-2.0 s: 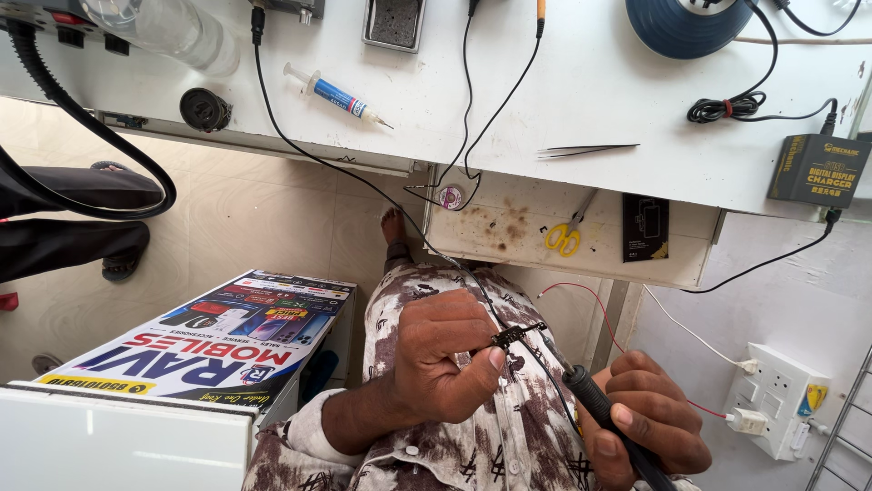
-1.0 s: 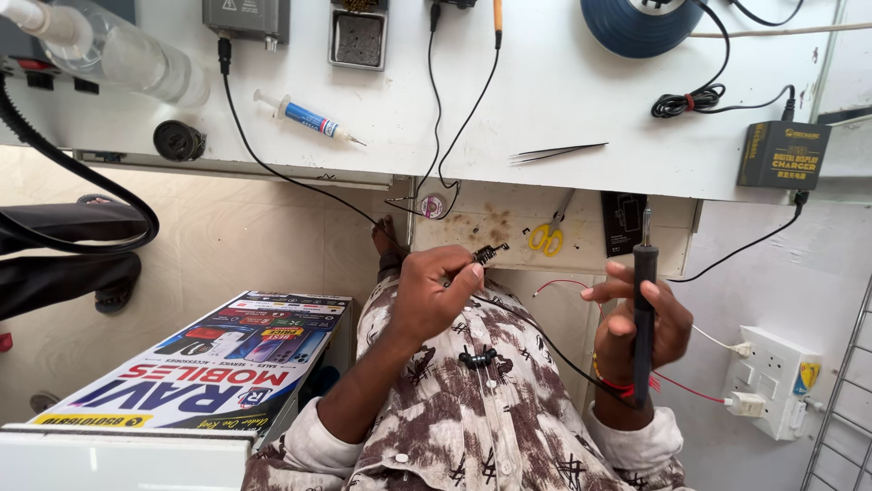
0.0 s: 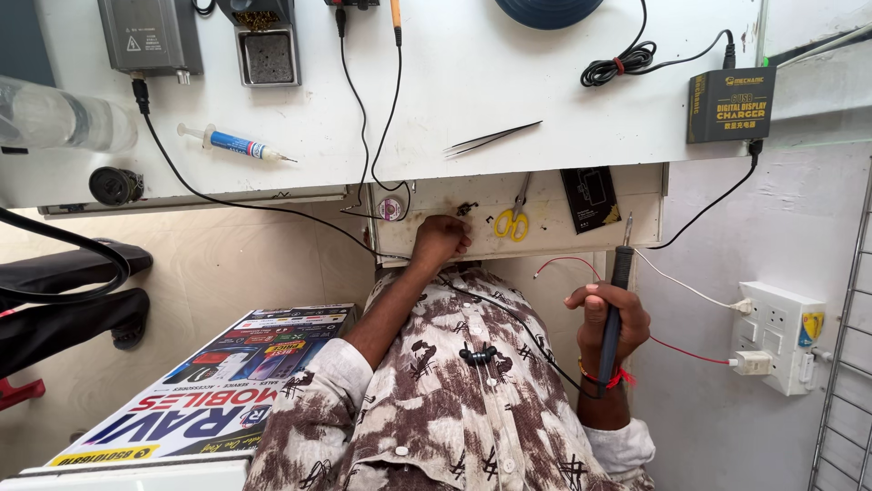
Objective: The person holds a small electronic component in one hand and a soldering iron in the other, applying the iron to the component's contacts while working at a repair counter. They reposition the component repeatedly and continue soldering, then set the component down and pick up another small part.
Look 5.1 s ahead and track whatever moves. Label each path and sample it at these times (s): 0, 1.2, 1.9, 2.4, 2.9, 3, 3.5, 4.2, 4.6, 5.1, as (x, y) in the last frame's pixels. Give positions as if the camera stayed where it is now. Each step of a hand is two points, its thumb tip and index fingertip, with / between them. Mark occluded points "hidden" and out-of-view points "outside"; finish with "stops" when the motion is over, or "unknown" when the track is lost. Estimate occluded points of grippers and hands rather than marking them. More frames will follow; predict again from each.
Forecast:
dark-handled soldering iron: (616, 300) (583, 260) (333, 155) (266, 55) (251, 67) (256, 68) (309, 134) (286, 278) (322, 301) (434, 328)
left hand: (463, 225)/(471, 230) (424, 245)/(418, 244) (388, 269)/(391, 250) (301, 290)/(297, 275) (289, 284)/(291, 266) (294, 283)/(298, 265) (329, 286)/(334, 269) (335, 296)/(335, 283) (329, 296)/(326, 288) (356, 249)/(358, 226)
right hand: (592, 297)/(593, 289) (641, 263)/(611, 276) (303, 126)/(302, 127) (228, 16)/(235, 29) (211, 28)/(224, 43) (217, 27)/(233, 47) (321, 95)/(293, 113) (306, 236)/(267, 274) (359, 292)/(315, 293) (456, 332)/(436, 301)

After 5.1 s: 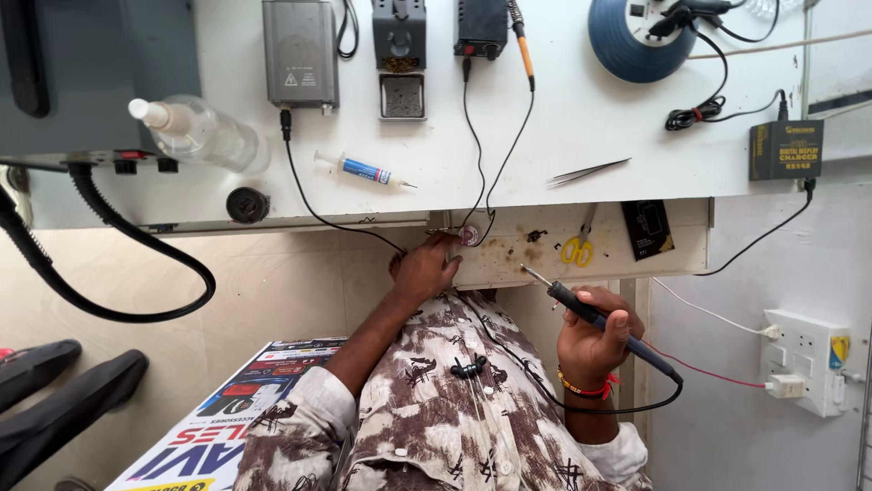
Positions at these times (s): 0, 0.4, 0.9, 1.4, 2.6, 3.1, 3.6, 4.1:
dark-handled soldering iron: (594, 318) (642, 316) (650, 284) (666, 285) (641, 279) (618, 290) (586, 290) (583, 250)
small round desoldering wick spool: (469, 235) (471, 237) (482, 264) (569, 294) (542, 281) (532, 349) (505, 286) (457, 270)
left hand: (458, 259)/(459, 237) (472, 239)/(474, 217) (492, 265)/(489, 262) (584, 295)/(575, 280) (574, 279)/(577, 281) (558, 372)/(557, 380) (536, 302)/(535, 304) (489, 274)/(484, 277)
right hand: (626, 317)/(586, 295) (670, 310)/(629, 295) (665, 288)/(636, 261) (624, 295)/(639, 282) (607, 271)/(629, 269) (578, 283)/(608, 282) (562, 278)/(580, 277) (568, 246)/(583, 237)

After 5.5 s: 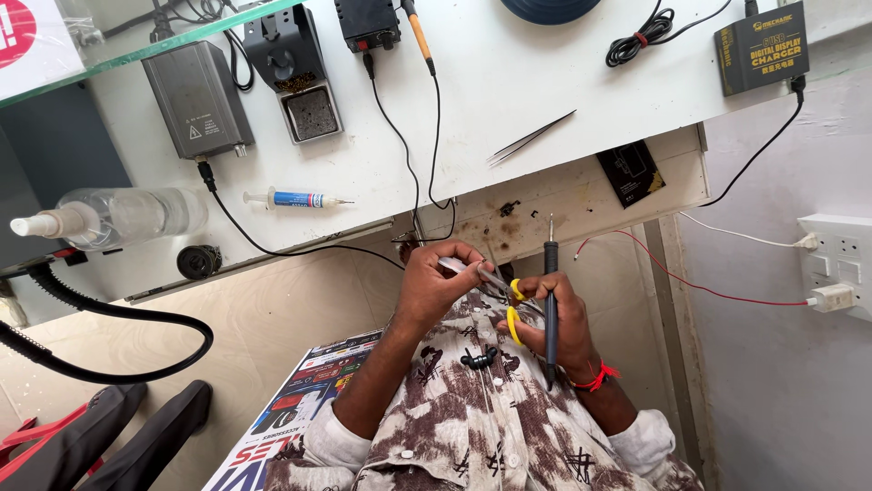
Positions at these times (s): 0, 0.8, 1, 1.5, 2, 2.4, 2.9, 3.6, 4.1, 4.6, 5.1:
dark-handled soldering iron: (550, 293) (553, 280) (554, 282) (564, 285) (587, 279) (611, 267) (591, 270) (571, 223) (595, 209) (606, 204) (611, 217)
small round desoldering wick spool: (454, 265) (451, 266) (453, 265) (458, 266) (456, 266) (451, 258) (460, 247) (486, 249) (512, 242) (532, 235) (514, 240)
yellow-handled scissors: (510, 296) (512, 288) (512, 288) (518, 280) (537, 272) (567, 255) (556, 256) (563, 205) (579, 201) (582, 197) (584, 194)
left hand: (486, 267)/(480, 269) (474, 273)/(474, 269) (476, 275)/(474, 270) (486, 274)/(486, 272) (484, 272)/(481, 275) (477, 263)/(470, 264) (481, 245)/(480, 242) (510, 256)/(502, 249) (536, 245)/(528, 239) (555, 239)/(548, 229) (536, 244)/(528, 235)
right hand: (502, 322)/(542, 295) (519, 303)/(545, 290) (519, 303)/(545, 290) (517, 297)/(550, 293) (540, 287)/(573, 286) (566, 273)/(596, 272) (558, 273)/(576, 269) (572, 231)/(570, 213) (590, 212)/(589, 204) (603, 213)/(592, 197) (586, 214)/(592, 211)

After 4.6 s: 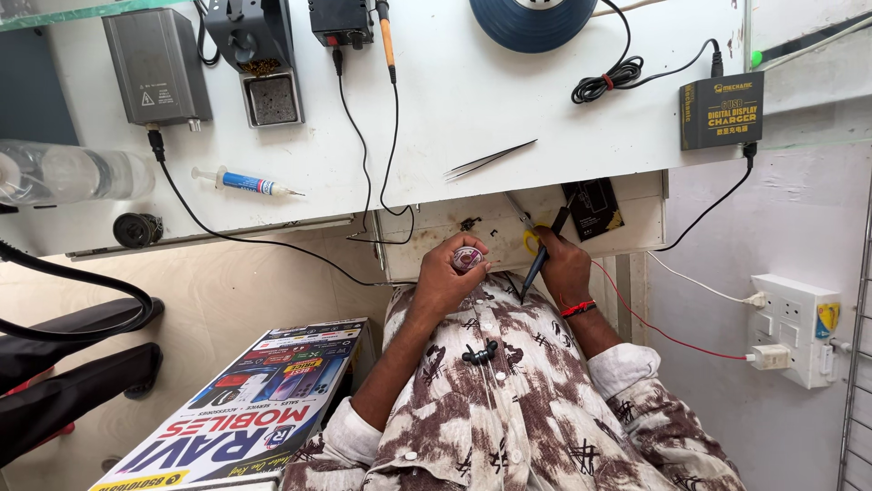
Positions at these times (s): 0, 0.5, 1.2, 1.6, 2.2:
dark-handled soldering iron: (550, 237) (546, 252) (506, 278) (507, 281) (504, 273)
small round desoldering wick spool: (466, 258) (446, 260) (440, 274) stops
left hand: (487, 266)/(482, 255) (467, 267)/(461, 257) (459, 282)/(454, 272) stops
right hand: (547, 245)/(538, 228) (524, 245)/(528, 243) (472, 282)/(485, 272) stops

